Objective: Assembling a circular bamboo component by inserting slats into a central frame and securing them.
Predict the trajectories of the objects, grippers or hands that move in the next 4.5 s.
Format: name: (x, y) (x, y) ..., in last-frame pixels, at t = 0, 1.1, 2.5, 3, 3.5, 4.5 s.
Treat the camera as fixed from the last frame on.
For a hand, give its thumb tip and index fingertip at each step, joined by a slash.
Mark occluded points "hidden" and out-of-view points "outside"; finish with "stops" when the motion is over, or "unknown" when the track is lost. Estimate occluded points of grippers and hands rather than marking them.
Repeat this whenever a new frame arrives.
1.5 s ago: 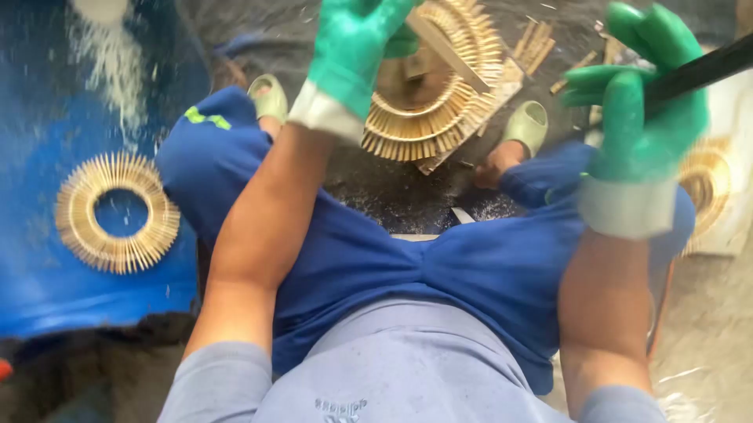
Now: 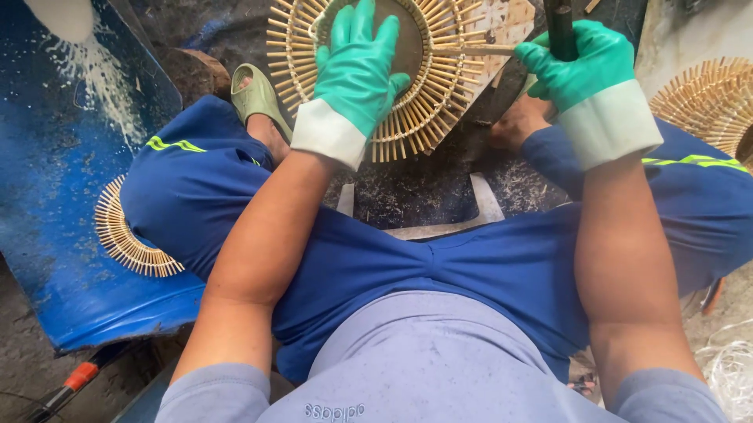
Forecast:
flat bamboo stick: (508, 49) (531, 62) (510, 69) (513, 64) (521, 61) (514, 62)
long dark metal file: (561, 26) (542, 33) (514, 43) (516, 46) (529, 50) (519, 48)
left hand: (403, 83)/(391, 20) (398, 95)/(372, 17) (386, 112)/(398, 42) (397, 100)/(386, 17) (400, 92)/(391, 8) (398, 90)/(395, 7)
right hand: (525, 56)/(532, 58) (510, 56)/(522, 63) (492, 69)/(505, 78) (493, 65)/(505, 73) (504, 60)/(512, 70) (492, 57)/(502, 71)

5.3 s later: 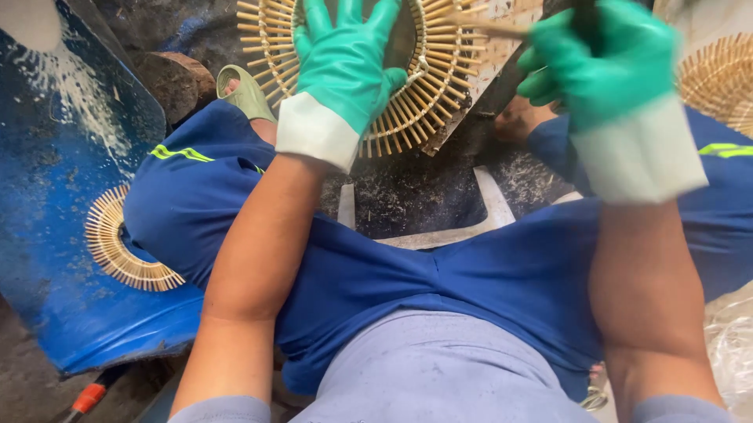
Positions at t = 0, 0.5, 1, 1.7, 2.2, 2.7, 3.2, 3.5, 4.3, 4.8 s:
circular bamboo spoked frame on wooden disc: (360, 33) (367, 32) (373, 31) (375, 32) (377, 35) (374, 30) (380, 34) (381, 34) (375, 34) (371, 40)
flat bamboo stick: (535, 33) (487, 106) (492, 103) (554, 50) (536, 54) (505, 90) (549, 59) (571, 34) (557, 31) (542, 37)
long dark metal file: (586, 24) (588, 130) (592, 122) (634, 47) (554, 37) (597, 93) (630, 66) (589, 26) (572, 24) (564, 26)
right hand: (545, 25)/(534, 38) (490, 97)/(487, 88) (493, 89)/(480, 83) (564, 38)/(571, 47) (514, 39)/(521, 53) (514, 65)/(499, 69) (561, 37)/(567, 35) (544, 19)/(562, 30) (529, 21)/(543, 32) (518, 32)/(532, 41)

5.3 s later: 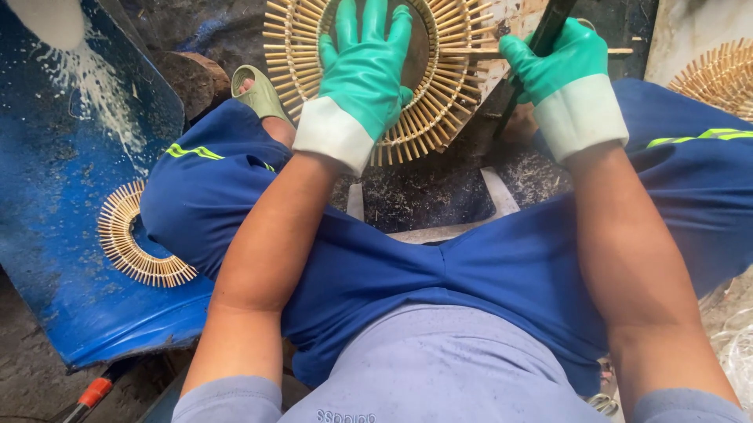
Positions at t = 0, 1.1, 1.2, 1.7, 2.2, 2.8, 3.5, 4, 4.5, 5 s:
flat bamboo stick: (532, 51) (484, 191) (477, 197) (461, 194) (461, 202) (520, 83) (536, 62) (560, 53) (542, 64) (544, 54)
long dark metal file: (541, 45) (525, 187) (522, 196) (505, 193) (505, 191) (535, 70) (543, 57) (568, 49) (549, 55) (548, 50)
left hand: (405, 97)/(399, 8) (411, 95)/(417, 18) (412, 95)/(418, 16) (411, 94)/(421, 17) (409, 95)/(420, 21) (406, 97)/(415, 11) (408, 86)/outside (408, 86)/outside (399, 94)/(419, 5) (406, 88)/outside
right hand: (504, 45)/(517, 51) (506, 165)/(484, 171) (506, 169)/(483, 176) (485, 169)/(475, 179) (483, 170)/(479, 190) (501, 72)/(512, 72) (510, 49)/(527, 56) (533, 38)/(548, 47) (513, 52)/(532, 53) (514, 41)/(530, 42)

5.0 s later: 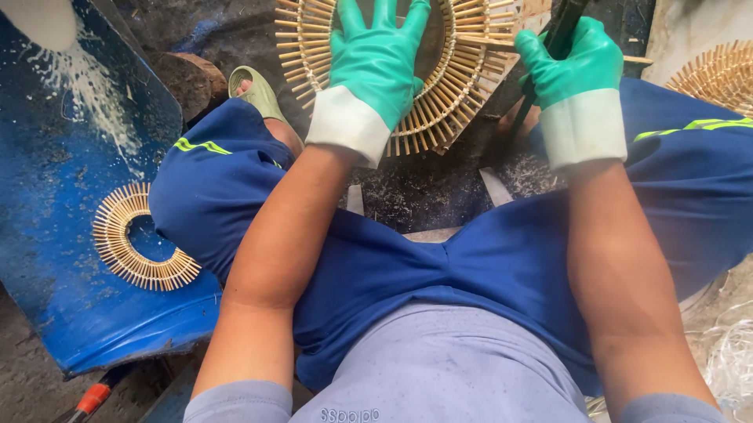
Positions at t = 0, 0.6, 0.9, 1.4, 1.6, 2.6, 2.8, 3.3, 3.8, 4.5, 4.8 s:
flat bamboo stick: (551, 49) (554, 51) (577, 51) (555, 71) (574, 73) (546, 70) (562, 55) (552, 61) (549, 47) (551, 45) (559, 41)
long dark metal file: (555, 45) (559, 45) (619, 75) (625, 87) (637, 93) (557, 60) (573, 53) (556, 54) (553, 43) (552, 42) (566, 38)
left hand: (411, 83)/outside (416, 89)/outside (420, 70)/outside (409, 84)/outside (400, 92)/(439, 20) (389, 87)/(431, 27) (421, 94)/outside (403, 101)/(412, 8) (412, 93)/outside (412, 88)/outside (419, 77)/outside
right hand: (521, 36)/(537, 37) (523, 42)/(538, 40) (591, 43)/(598, 45) (568, 55)/(572, 49) (583, 45)/(589, 40) (523, 60)/(533, 62) (541, 40)/(556, 39) (525, 50)/(533, 52) (522, 36)/(534, 39) (521, 36)/(536, 36) (534, 25)/(545, 30)

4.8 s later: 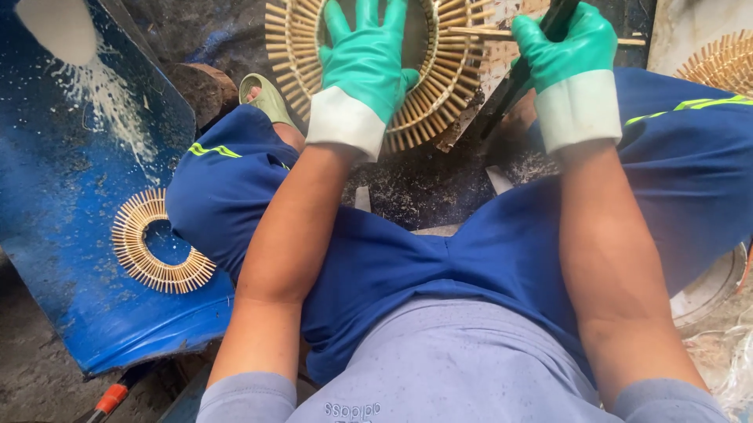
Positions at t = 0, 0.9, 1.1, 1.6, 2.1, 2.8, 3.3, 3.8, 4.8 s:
circular bamboo spoked frame on wooden disc: (376, 38) (382, 37) (383, 40) (387, 41) (385, 47) stops
flat bamboo stick: (544, 36) (540, 43) (538, 48) (545, 41) (560, 48) (555, 34) (570, 32) (544, 47) (562, 19)
long dark metal file: (551, 33) (542, 39) (542, 43) (546, 40) (575, 40) (620, 47) (624, 41) (552, 40) (603, 38)
left hand: (410, 79)/outside (404, 84)/outside (404, 88)/outside (410, 84)/outside (410, 92)/(422, 15) (402, 92)/(429, 29) (407, 98)/(417, 22) (412, 96)/(414, 16) (413, 103)/(414, 22)
right hand: (518, 22)/(530, 26) (516, 34)/(527, 37) (513, 40)/(521, 34) (518, 29)/(533, 37) (540, 31)/(550, 37) (576, 23)/(590, 22) (584, 18)/(582, 23) (521, 33)/(537, 30) outside/(594, 5)

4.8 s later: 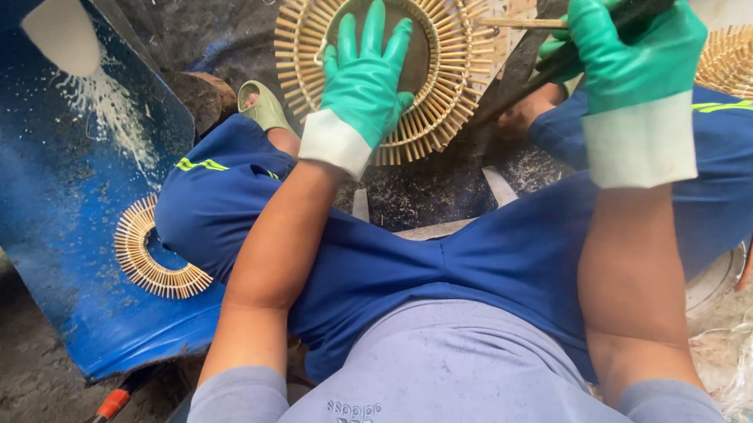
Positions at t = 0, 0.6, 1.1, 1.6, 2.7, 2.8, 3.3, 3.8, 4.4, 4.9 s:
circular bamboo spoked frame on wooden disc: (382, 56) (382, 60) (378, 51) (379, 53) (376, 68) (373, 69) (362, 75) (370, 72) (374, 65) (367, 63)
flat bamboo stick: (553, 24) (529, 57) outside hidden hidden hidden hidden hidden hidden hidden
long dark metal file: (594, 41) (537, 47) (573, 23) hidden outside outside outside hidden hidden hidden
left hand: (409, 106)/(408, 27) (398, 107)/(408, 34) (392, 106)/(413, 46) (387, 104)/(410, 54) (332, 120)/(310, 78) (329, 113)/(310, 76) (338, 91)/(315, 69) (320, 71)/(292, 38) (346, 102)/(321, 72) (340, 111)/(311, 68)
right hand: outside/(584, 9) (507, 44)/(516, 47) outside unknown

